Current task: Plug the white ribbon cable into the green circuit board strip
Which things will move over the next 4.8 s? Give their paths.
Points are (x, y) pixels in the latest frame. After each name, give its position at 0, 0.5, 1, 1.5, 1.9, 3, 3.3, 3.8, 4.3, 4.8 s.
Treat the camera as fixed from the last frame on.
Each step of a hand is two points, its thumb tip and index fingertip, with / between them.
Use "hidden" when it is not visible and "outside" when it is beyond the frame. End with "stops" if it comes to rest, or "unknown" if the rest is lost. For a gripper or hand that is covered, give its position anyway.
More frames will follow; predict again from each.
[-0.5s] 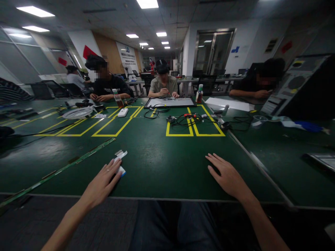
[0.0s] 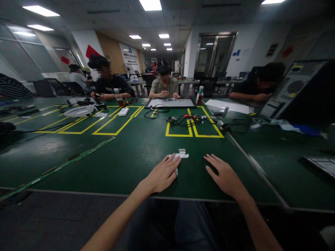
white ribbon cable: (177, 160) (179, 162) (179, 162) (179, 162) (179, 162) (179, 162) (179, 166) (181, 170) (178, 176) (176, 175)
green circuit board strip: (70, 162) (70, 162) (70, 163) (99, 154) (160, 142) (169, 146) (171, 147) (170, 151) (173, 154) (173, 155)
left hand: (176, 172)/(182, 159) (159, 163)/(162, 149) (98, 153)/(87, 152) (121, 152)/(115, 145) (175, 148)/(171, 141) (181, 155)/(183, 149) (181, 155)/(184, 150) (178, 162)/(182, 155) (178, 165)/(184, 159) (179, 165)/(184, 160)
right hand: (207, 166)/(203, 157) (207, 167)/(203, 157) (207, 166)/(203, 157) (207, 166)/(203, 157) (207, 166)/(204, 157) (187, 169)/(185, 155) (186, 168)/(181, 158) (188, 169)/(182, 160) (188, 172)/(181, 167) (188, 171)/(182, 166)

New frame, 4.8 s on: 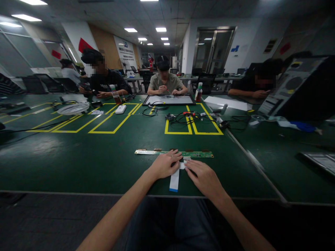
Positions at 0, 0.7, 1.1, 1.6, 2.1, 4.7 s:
left hand: (179, 163)/(185, 158) (177, 165)/(185, 158) (177, 165)/(185, 158) (177, 167)/(184, 158) (180, 172)/(188, 164) unknown
right hand: (188, 169)/(183, 164) (189, 167)/(183, 161) (189, 167)/(184, 161) (189, 164)/(185, 159) (190, 164)/(185, 158) (211, 166)/(209, 158)

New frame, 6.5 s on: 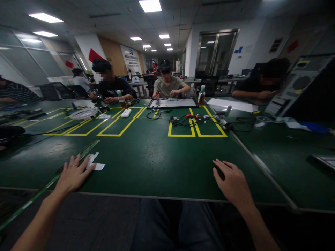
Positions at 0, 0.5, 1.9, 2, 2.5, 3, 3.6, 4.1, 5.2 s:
white ribbon cable: (94, 163) (141, 163) (181, 174) (181, 174) (181, 174) (181, 174) (181, 174) (182, 175) (183, 176)
green circuit board strip: (64, 172) (59, 175) (62, 174) (62, 175) (106, 157) (174, 151) (177, 155) stops
left hand: (89, 166)/(89, 158) (140, 166)/(146, 157) (89, 162)/(78, 165) (92, 162)/(81, 164) (123, 157)/(120, 150) (182, 161)/(183, 151) (187, 169)/(187, 156) (186, 170)/(187, 158) (186, 171)/(188, 159)
right hand: (215, 169)/(213, 161) (215, 169)/(213, 161) (215, 169)/(213, 161) (215, 169)/(213, 161) (215, 169)/(213, 161) (215, 169)/(213, 161) (211, 170)/(207, 163) (189, 175)/(185, 166) (190, 175)/(187, 163)

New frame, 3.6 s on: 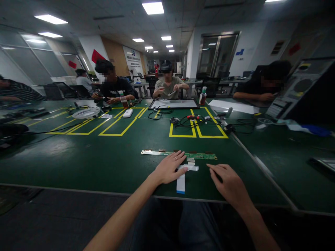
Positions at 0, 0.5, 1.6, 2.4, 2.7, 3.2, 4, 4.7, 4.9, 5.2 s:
white ribbon cable: (182, 175) (182, 176) (184, 176) (184, 176) (184, 177) (185, 176) (186, 176) (170, 168) (143, 162) (103, 162)
green circuit board strip: (179, 155) (179, 156) (178, 156) (177, 156) (177, 156) (178, 156) (177, 156) (159, 153) (127, 156) (80, 167)
left hand: (188, 170)/(188, 157) (187, 170)/(188, 159) (187, 171)/(189, 159) (187, 172)/(188, 159) (187, 172)/(189, 159) (186, 173)/(189, 163) (186, 175)/(192, 168) (171, 167)/(175, 160) (142, 163)/(146, 156) (102, 162)/(105, 156)
right hand: (212, 170)/(208, 164) (190, 175)/(186, 166) (191, 175)/(188, 163) (190, 174)/(188, 162) (190, 174)/(188, 162) (190, 174)/(189, 161) (199, 171)/(198, 160) (211, 171)/(212, 161) stops

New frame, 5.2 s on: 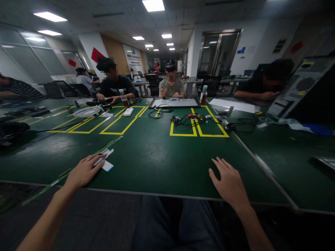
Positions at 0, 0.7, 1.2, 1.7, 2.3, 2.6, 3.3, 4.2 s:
white ribbon cable: (104, 160) (90, 161) (91, 161) (104, 160) (119, 158) (157, 161) (185, 169) (181, 171)
green circuit board strip: (81, 165) (63, 171) (64, 170) (65, 166) stops
left hand: (103, 160)/(106, 155) (87, 160)/(86, 156) (88, 161)/(88, 156) unknown

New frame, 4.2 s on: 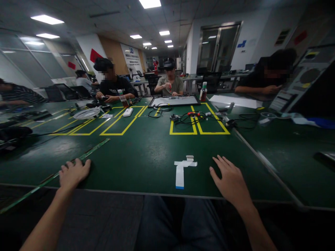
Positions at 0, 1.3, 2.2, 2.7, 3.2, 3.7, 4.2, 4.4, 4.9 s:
green circuit board strip: (67, 167) (164, 144) (177, 150) stops
left hand: (91, 159)/(79, 160) (174, 155)/(173, 145) (185, 162)/(186, 152) (183, 162)/(186, 153) (183, 165)/(186, 154) stops
right hand: (211, 168)/(213, 158) (212, 167)/(213, 158) (211, 167)/(210, 158) (190, 169)/(186, 159) stops

